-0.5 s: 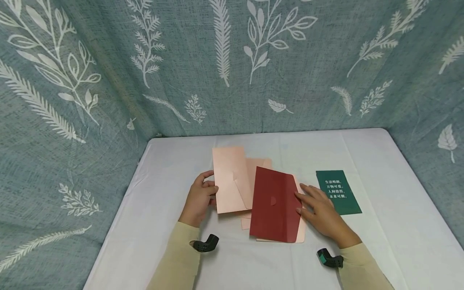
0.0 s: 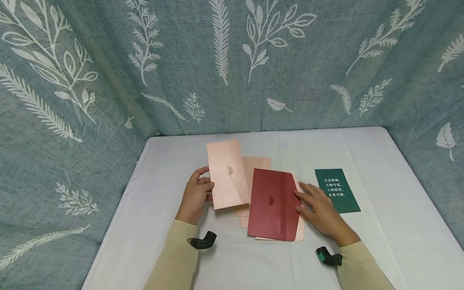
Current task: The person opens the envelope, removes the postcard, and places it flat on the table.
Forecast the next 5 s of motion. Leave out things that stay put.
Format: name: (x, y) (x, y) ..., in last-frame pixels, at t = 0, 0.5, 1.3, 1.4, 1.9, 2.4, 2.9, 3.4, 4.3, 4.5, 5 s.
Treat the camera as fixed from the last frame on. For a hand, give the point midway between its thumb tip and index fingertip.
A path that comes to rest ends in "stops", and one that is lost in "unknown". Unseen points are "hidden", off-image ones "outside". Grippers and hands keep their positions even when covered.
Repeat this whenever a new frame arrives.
pink envelope: (228, 173) (241, 179) (266, 201) stops
left hand: (205, 174) (218, 178) (242, 196) (242, 195) (249, 193) (258, 205) stops

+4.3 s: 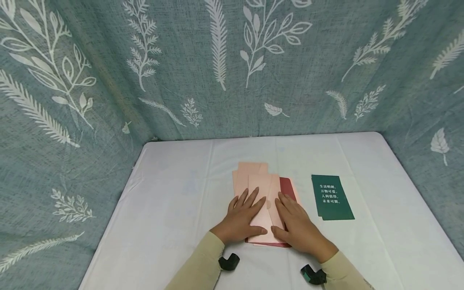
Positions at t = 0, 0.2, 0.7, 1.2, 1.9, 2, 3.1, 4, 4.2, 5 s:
right hand: (264, 210) (264, 210) (264, 209) (264, 210) (266, 208) (266, 208) (278, 199) (277, 204) stops

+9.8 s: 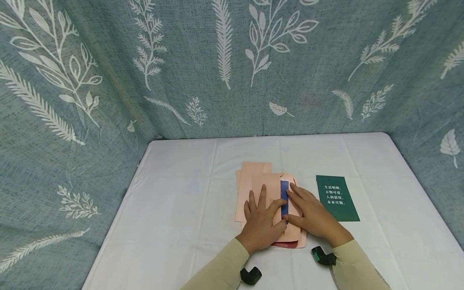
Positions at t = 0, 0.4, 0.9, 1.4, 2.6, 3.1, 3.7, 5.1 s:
blue postcard: (284, 197) (285, 198) (287, 198) (288, 198) (290, 200) (291, 200) (291, 200) (298, 196)
right hand: (275, 201) (276, 199) (281, 199) (283, 199) (288, 200) (293, 191) (298, 188) (299, 190)

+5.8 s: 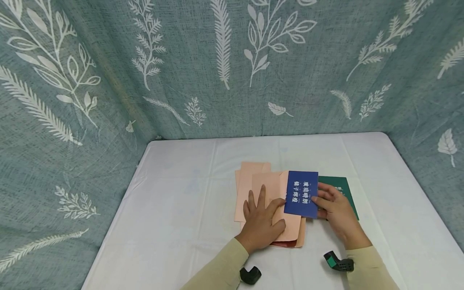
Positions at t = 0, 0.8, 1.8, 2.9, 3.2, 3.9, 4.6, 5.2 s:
blue postcard: (302, 193) (318, 186) (340, 189) (333, 195) stops
right hand: (303, 187) (318, 185) (340, 183) (324, 181) (288, 194) (282, 205) stops

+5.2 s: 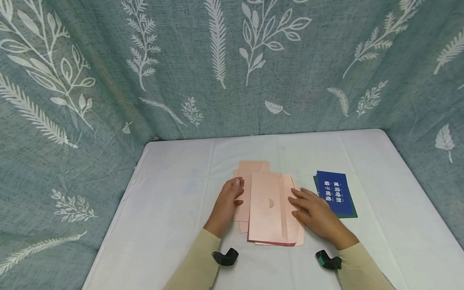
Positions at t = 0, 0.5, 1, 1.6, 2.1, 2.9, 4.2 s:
pink envelope: (246, 188) (246, 188) (247, 190) (248, 191) (248, 191) (246, 193) (228, 181)
left hand: (231, 178) (223, 176) (222, 177) (231, 184) (233, 189) (224, 192) (205, 186)

